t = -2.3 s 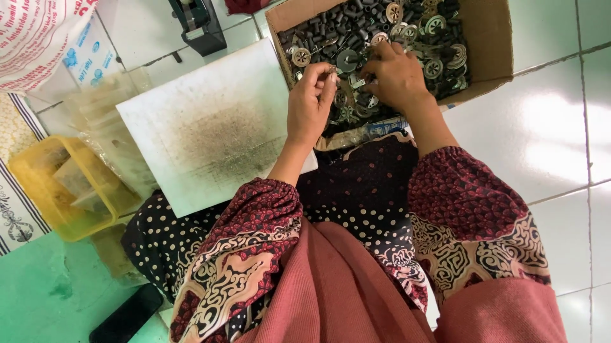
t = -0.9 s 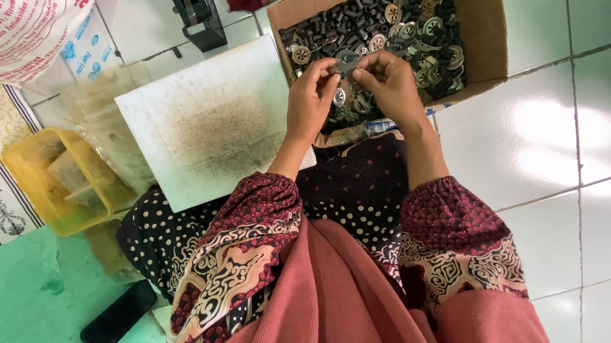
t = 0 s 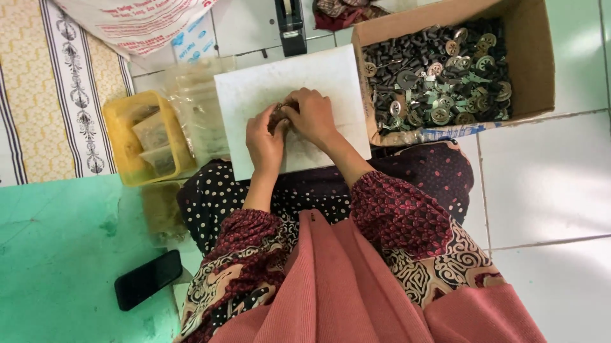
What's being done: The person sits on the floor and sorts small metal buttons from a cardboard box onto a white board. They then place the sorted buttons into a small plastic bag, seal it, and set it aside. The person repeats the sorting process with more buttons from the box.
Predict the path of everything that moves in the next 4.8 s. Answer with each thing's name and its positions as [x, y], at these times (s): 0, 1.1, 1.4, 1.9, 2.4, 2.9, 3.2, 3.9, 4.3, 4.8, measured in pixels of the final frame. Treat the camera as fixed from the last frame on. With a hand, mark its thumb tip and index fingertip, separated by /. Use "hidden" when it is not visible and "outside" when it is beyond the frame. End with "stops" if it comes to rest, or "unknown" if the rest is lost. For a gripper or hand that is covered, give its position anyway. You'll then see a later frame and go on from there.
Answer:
flat silver metal plate: hidden hidden hidden hidden [439, 73] [409, 67] [405, 65] [404, 65] [353, 99] [275, 109]
flat silver metal plate: hidden hidden hidden hidden hidden hidden hidden [425, 92] [396, 95] [293, 112]
left hand: [285, 121]/[275, 106] [401, 109]/[408, 97] [401, 133]/[411, 126] [411, 120]/[415, 106] [439, 87]/[438, 68] [411, 73]/[410, 65] [407, 71]/[405, 63] [406, 74]/[404, 64] [359, 100]/[353, 81] [282, 116]/[274, 101]
right hand: [284, 108]/[287, 103] [453, 98]/[451, 94] [482, 84]/[489, 65] [457, 99]/[456, 94] [445, 74]/[443, 76] [390, 129]/[394, 121] [429, 103]/[431, 100] [432, 95]/[430, 99] [400, 95]/[400, 95] [304, 117]/[308, 117]

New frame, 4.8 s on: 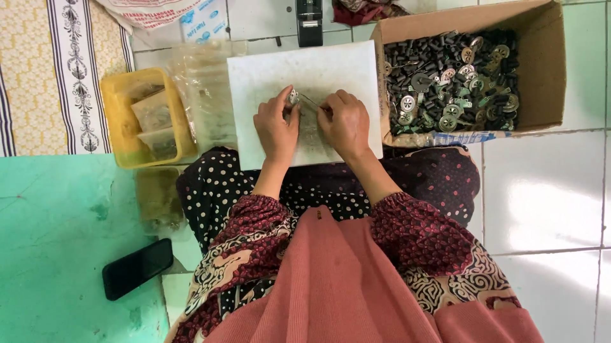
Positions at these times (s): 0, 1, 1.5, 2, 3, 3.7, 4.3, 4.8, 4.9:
flat silver metal plate: hidden hidden hidden hidden [434, 85] [428, 68] [439, 76] [400, 86] [365, 93]
flat silver metal plate: hidden hidden hidden hidden hidden hidden [454, 81] [411, 96] [388, 97]
left hand: [297, 106]/[292, 90] [367, 102]/[366, 85] [419, 120]/[416, 121] [414, 118]/[416, 120] [438, 92]/[439, 85] [436, 73]/[433, 70] [442, 86]/[444, 74] [404, 97]/[404, 73] [368, 99]/[366, 76]
right hand: [321, 109]/[325, 110] [432, 101]/[428, 98] [427, 118]/[435, 112] [444, 109]/[441, 114] [439, 93]/[436, 95] [440, 85]/[440, 83] [465, 78]/[466, 74] [412, 100]/[413, 98] [395, 102]/[395, 97]

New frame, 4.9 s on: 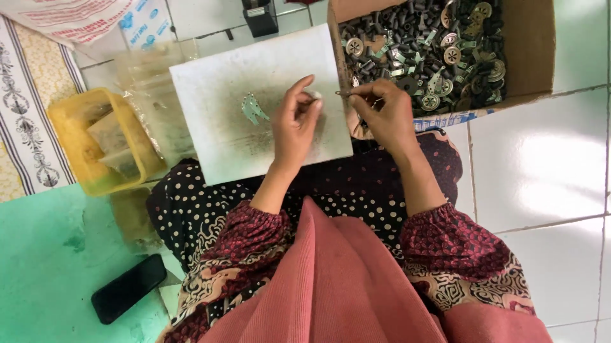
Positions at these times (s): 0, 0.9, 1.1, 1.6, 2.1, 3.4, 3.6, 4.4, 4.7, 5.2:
flat silver metal plate: [314, 95] [246, 105] hidden hidden hidden hidden hidden hidden hidden hidden
flat silver metal plate: [345, 93] [263, 101] hidden hidden hidden hidden hidden hidden hidden hidden
flat silver metal plate: hidden hidden hidden hidden hidden [414, 84] [398, 87] [392, 86] [352, 86] [254, 104]
flat silver metal plate: hidden hidden hidden hidden hidden hidden hidden hidden [447, 53] [269, 102]
left hand: [319, 101]/[311, 76] [243, 107]/[236, 89] [249, 105]/[244, 91] [260, 107]/[251, 86] [415, 105]/[428, 82] [416, 87]/[415, 86] [399, 86]/[394, 87] [391, 91]/[391, 84] [355, 95]/[354, 78] [257, 109]/[252, 98]
right hand: [353, 98]/[352, 92] [269, 108]/[268, 91] [267, 109]/[265, 91] [315, 99]/[315, 80] [453, 74]/[459, 70] [436, 88]/[468, 55] [410, 83]/[427, 42] [471, 90]/[466, 83] [447, 61]/[453, 47] [276, 107]/[269, 95]

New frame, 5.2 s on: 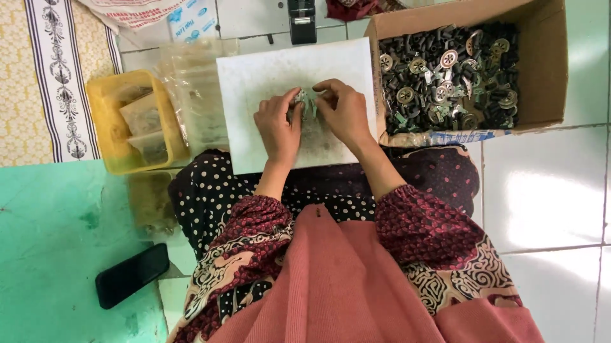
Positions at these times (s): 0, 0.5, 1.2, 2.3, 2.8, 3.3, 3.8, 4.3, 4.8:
flat silver metal plate: hidden hidden hidden hidden hidden hidden [486, 85] [372, 130] [300, 100]
left hand: [300, 102]/[299, 90] [301, 103]/[297, 90] [445, 120]/[457, 101] [433, 115]/[440, 106] [432, 116]/[438, 107] [432, 116]/[439, 106] [452, 108]/[461, 85] [371, 137]/[375, 120] [296, 111]/[298, 91]
right hand: [318, 102]/[314, 90] [311, 104]/[311, 90] [479, 94]/[483, 80] [460, 102]/[468, 94] [463, 100]/[463, 90] [467, 99]/[467, 90] [493, 79]/[493, 73] [377, 125]/[376, 119] [308, 99]/[304, 91]

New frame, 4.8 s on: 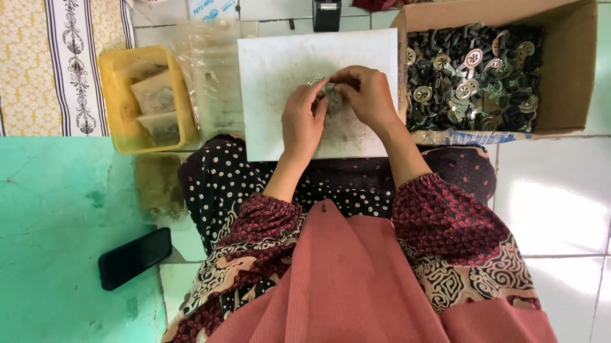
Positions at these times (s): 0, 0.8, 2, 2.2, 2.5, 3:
left hand: [322, 98]/[327, 77] [379, 92]/[379, 76] [447, 110]/[456, 91] stops
right hand: [336, 87]/[332, 78] [402, 81]/[403, 71] [466, 102]/[478, 81] [471, 89]/[479, 80] [488, 78]/[486, 77] [467, 101]/[476, 89]

